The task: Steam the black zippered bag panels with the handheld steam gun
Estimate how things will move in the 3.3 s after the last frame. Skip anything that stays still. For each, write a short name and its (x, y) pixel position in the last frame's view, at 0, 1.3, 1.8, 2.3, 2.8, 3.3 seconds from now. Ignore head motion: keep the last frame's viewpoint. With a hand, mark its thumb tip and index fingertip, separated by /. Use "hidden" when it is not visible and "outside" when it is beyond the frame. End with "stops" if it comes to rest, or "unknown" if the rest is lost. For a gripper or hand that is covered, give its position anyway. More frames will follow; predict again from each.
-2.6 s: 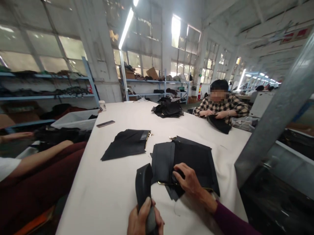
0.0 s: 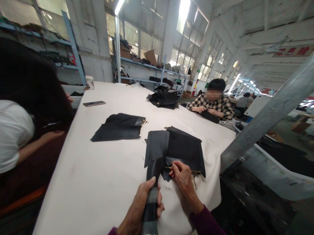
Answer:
black handheld steam gun with hose: (153, 189) hidden hidden (148, 176) (147, 180) (151, 177)
black bag panel with gold zipper: (175, 152) (175, 153) (175, 151) (175, 149) (175, 146) (171, 135)

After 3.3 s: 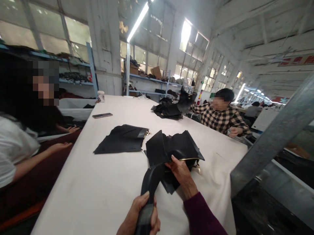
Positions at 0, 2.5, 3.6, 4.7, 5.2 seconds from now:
black handheld steam gun with hose: (148, 199) (139, 194) (137, 194) (134, 198) (134, 195)
black bag panel with gold zipper: (173, 149) (168, 154) (174, 156) (172, 154) (163, 163)
left hand: (148, 191)/(157, 204) (141, 186)/(147, 197) (139, 183)/(146, 195) (134, 182)/(141, 192) (135, 182)/(142, 193)
right hand: (172, 156)/(172, 156) (168, 161)/(168, 156) (178, 161)/(175, 163) (175, 171)/(162, 163) (167, 160)/(164, 158)

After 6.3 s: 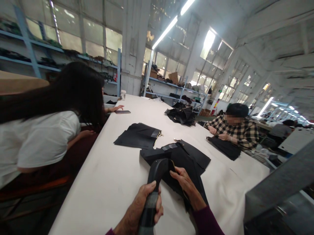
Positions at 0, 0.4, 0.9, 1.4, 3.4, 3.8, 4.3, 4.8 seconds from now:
black handheld steam gun with hose: (153, 191) (149, 187) (148, 191) (142, 186) (144, 189) (148, 192) (146, 189) (144, 184)
black bag panel with gold zipper: (177, 167) (175, 166) (174, 170) (176, 162) (172, 167) (174, 161) (177, 168) (191, 153)
left hand: (152, 179)/(159, 191) (149, 175)/(156, 186) (151, 178)/(156, 187) (145, 175)/(150, 183) (147, 176)/(153, 187) (151, 180)/(156, 191) (149, 178)/(154, 189) (149, 178)/(153, 187)
right hand: (171, 172)/(169, 175) (173, 173)/(171, 169) (180, 191)/(177, 189) (186, 167)/(188, 172) (178, 170)/(176, 175) (184, 163)/(183, 165) (190, 169)/(184, 168) (213, 130)/(215, 132)

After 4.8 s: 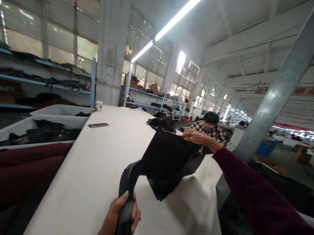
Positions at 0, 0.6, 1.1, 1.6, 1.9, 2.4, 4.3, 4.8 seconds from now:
black handheld steam gun with hose: (127, 198) (122, 199) (128, 198) (130, 200) (133, 200) (138, 198) hidden (125, 212)
black bag panel with gold zipper: (169, 159) (159, 198) (160, 200) (158, 204) (156, 204) (157, 202) hidden hidden
left hand: (131, 190)/(135, 198) (125, 187)/(131, 195) (132, 190)/(137, 198) (131, 190)/(138, 200) (137, 190)/(141, 201) (141, 189)/(144, 200) unknown
right hand: (185, 137)/(186, 137) (161, 170)/(159, 158) (165, 164)/(165, 170) (161, 169)/(165, 174) (157, 173)/(161, 176) (156, 175)/(162, 179) unknown

